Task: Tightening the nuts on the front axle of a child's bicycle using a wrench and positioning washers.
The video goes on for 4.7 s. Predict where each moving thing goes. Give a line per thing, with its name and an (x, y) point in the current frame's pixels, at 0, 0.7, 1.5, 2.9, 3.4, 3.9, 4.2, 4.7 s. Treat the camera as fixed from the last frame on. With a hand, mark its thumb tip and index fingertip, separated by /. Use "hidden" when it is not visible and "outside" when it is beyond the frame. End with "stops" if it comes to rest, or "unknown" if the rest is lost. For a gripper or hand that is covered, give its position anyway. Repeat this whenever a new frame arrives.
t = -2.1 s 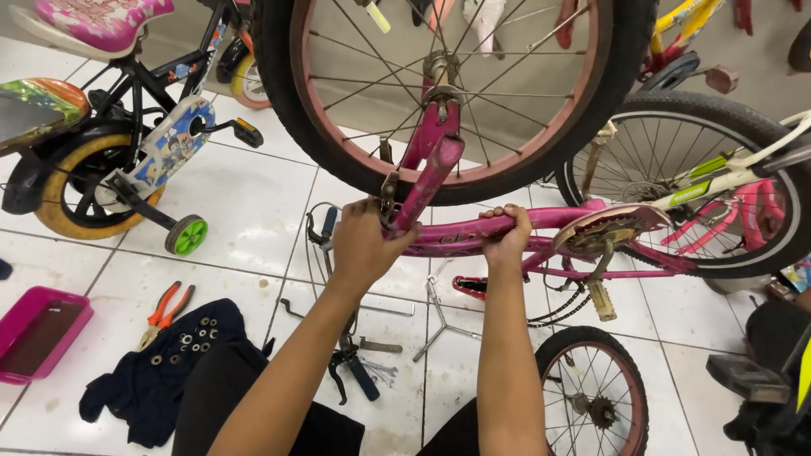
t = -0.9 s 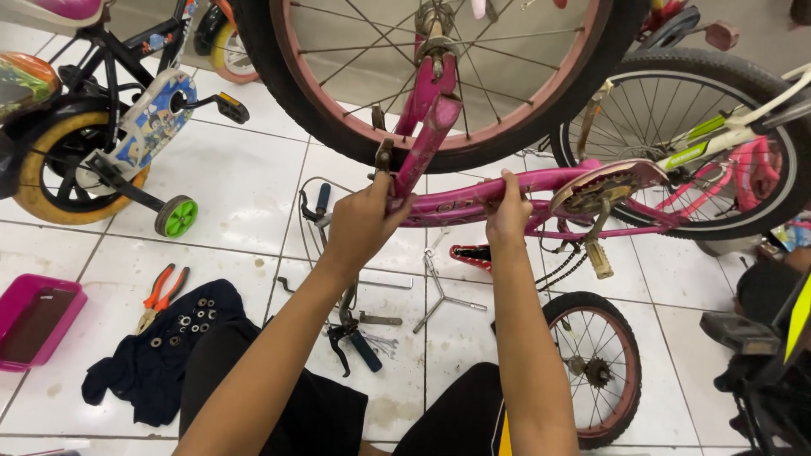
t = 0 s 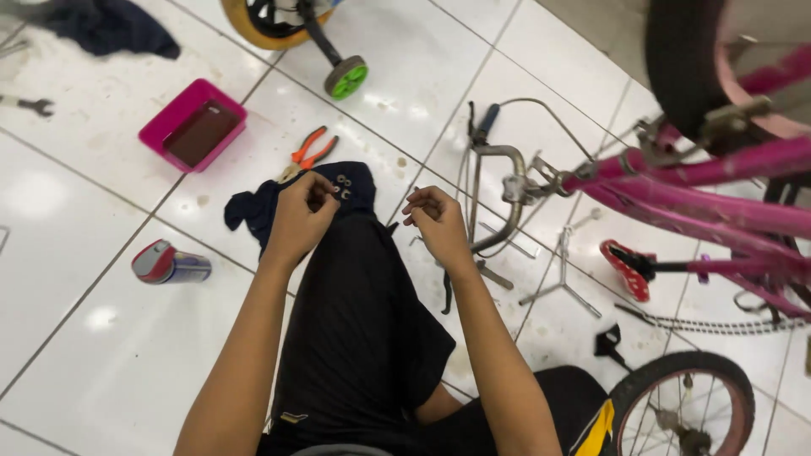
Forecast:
left hand: (331, 200)/(332, 195) (311, 208)/(308, 196) (293, 193)/(289, 185) (335, 197)/(326, 182) (316, 201)/(304, 184) (306, 211)/(293, 196) (309, 214)/(297, 199) (312, 210)/(301, 197)
right hand: (415, 213)/(406, 201) (339, 189)/(342, 176) (357, 183)/(354, 173) (344, 188)/(348, 173) (347, 182)/(339, 171) (341, 169)/(346, 163) (354, 182)/(349, 172) (343, 188)/(344, 182)

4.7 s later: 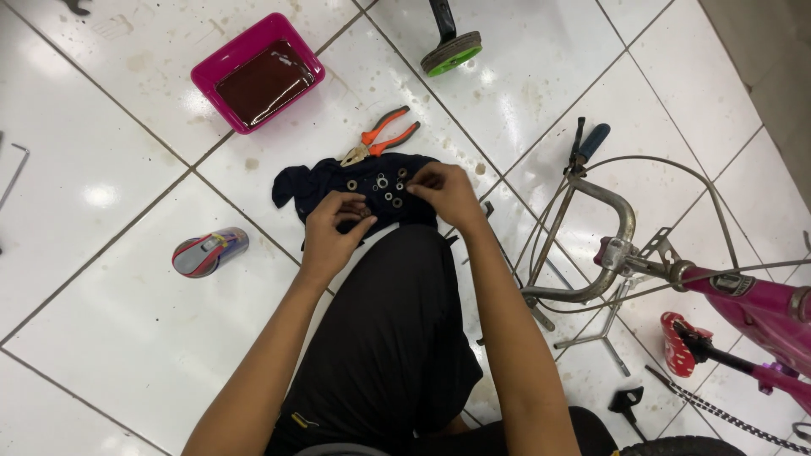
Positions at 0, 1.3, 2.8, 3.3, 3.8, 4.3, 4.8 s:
dark metal washer: hidden (605, 365) outside outside hidden hidden hidden
left hand: (375, 219)/(366, 199) (581, 363)/(589, 344) outside outside outside (543, 307)/(550, 288) (483, 272)/(482, 259)
right hand: (411, 193)/(414, 184) (596, 371)/(607, 356) outside outside outside (608, 366)/(613, 358) (470, 289)/(470, 272)

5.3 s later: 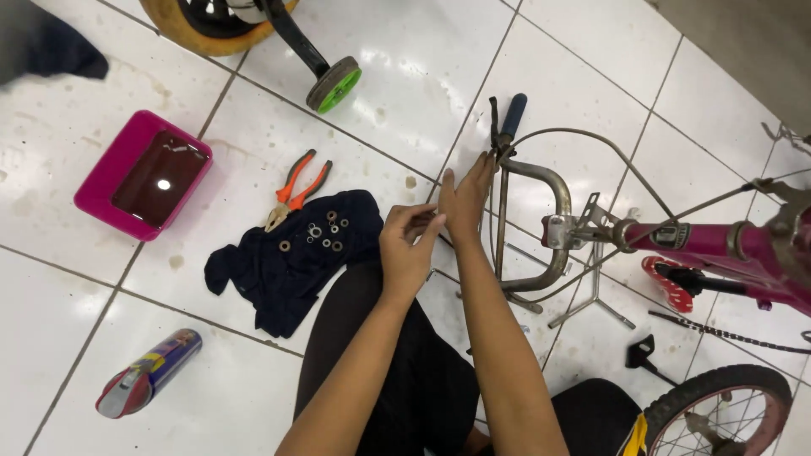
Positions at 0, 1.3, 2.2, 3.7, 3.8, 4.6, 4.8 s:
silver axle nut: hidden hidden hidden hidden (672, 353) outside outside
dark metal washer: hidden hidden (443, 234) (639, 326) (706, 361) outside outside
left hand: (446, 216)/(437, 205) (442, 209)/(432, 199) (443, 256)/(435, 242) (648, 357)/(649, 327) (677, 373)/(683, 339) outside outside
right hand: (450, 171)/(484, 154) (428, 189)/(431, 181) (439, 225)/(447, 203) (643, 332)/(658, 319) (710, 366)/(735, 353) outside outside

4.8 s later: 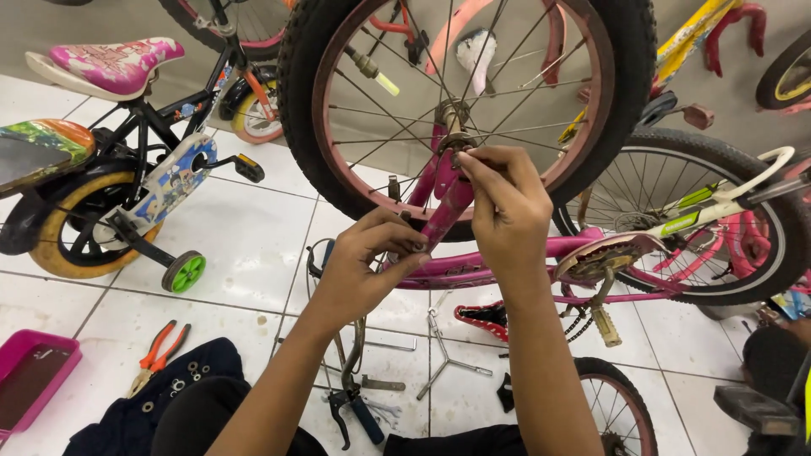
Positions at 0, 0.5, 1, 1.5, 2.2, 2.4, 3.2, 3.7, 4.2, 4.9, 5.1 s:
silver axle nut: (419, 246) (424, 206) (447, 187) (450, 180) (449, 175) (449, 174) (433, 174) (439, 182) hidden hidden hidden
dark metal washer: (457, 157) (458, 153) (460, 157) (461, 154) (459, 153) (461, 154) (482, 160) (462, 164) (455, 155) stops
left hand: (426, 260)/(426, 239) (437, 220)/(429, 183) (463, 200)/(461, 150) (463, 196)/(456, 144) (462, 191)/(455, 144) (463, 189)/(454, 146) (446, 187)/(441, 148) (451, 193)/(450, 155) (447, 191)/(452, 156) (442, 196)/(450, 160) (440, 198)/(449, 159)
right hand: (471, 161)/(455, 156) (464, 154)/(457, 143) (467, 159)/(463, 150) (466, 156)/(466, 147) (473, 154)/(466, 152) (473, 149)/(465, 147) (477, 168)/(489, 151) (466, 169)/(467, 161) (464, 148)/(448, 145) (452, 162)/(454, 131) (452, 159)/(450, 139)

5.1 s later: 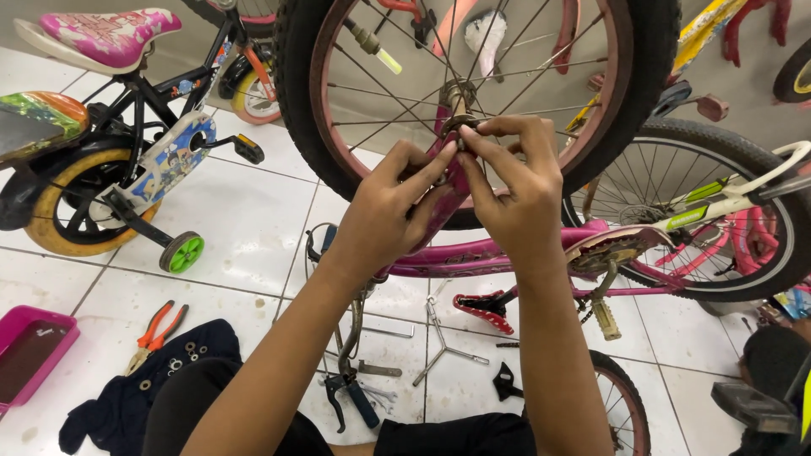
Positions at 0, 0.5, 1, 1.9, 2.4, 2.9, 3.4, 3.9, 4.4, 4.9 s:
silver axle nut: hidden (438, 173) (444, 160) (453, 137) (463, 143) (456, 139) (464, 140) stops
left hand: (446, 188)/(457, 148) (449, 178)/(444, 135) (458, 187)/(470, 163) (450, 152)/(453, 116) (453, 152)/(465, 136) (446, 140)/(452, 121) (429, 169)/(462, 135) (434, 179)/(442, 122) (432, 187)/(435, 129) (435, 194)/(433, 140)
right hand: (459, 148)/(459, 127) (473, 151)/(482, 129) (447, 192)/(460, 170) (453, 149)/(457, 136) (456, 146)/(468, 145) (448, 146)/(457, 134) (444, 151)/(470, 145) (463, 187)/(486, 129) (477, 189)/(481, 195) (452, 152)/(474, 130)

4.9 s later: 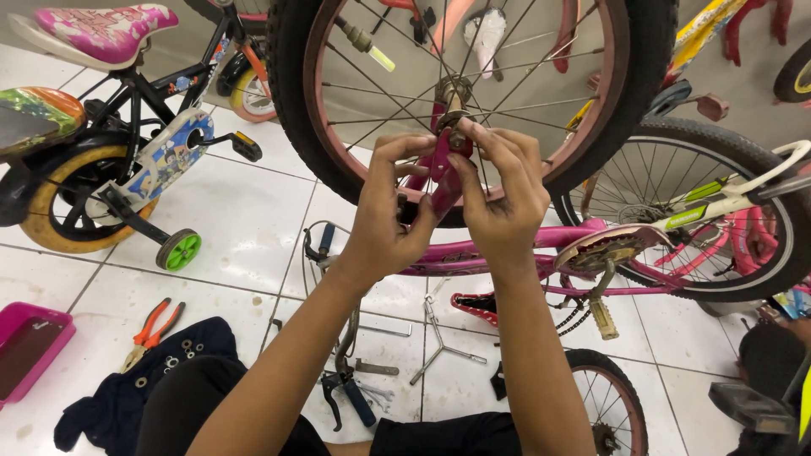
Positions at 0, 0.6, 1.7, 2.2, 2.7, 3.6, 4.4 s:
flat steel cone wrench: (376, 369) (376, 369) (376, 369) (376, 349) (384, 345) (373, 337) (385, 323)
Y-shaped socket wrench: (442, 347) (442, 347) (442, 347) (442, 347) (440, 322) (412, 329) (412, 329)
left hand: (432, 192)/(429, 138) (429, 210)/(423, 151) (408, 340)/(416, 336) (372, 355)/(382, 344) (379, 349)/(384, 342) (386, 369)/(390, 352) (307, 317)/(311, 306)
right hand: (448, 150)/(469, 127) (449, 144)/(457, 133) (437, 301)/(433, 296) (399, 333)/(398, 308) (424, 322)/(434, 306) (386, 337)/(381, 323) (387, 335)/(387, 322)

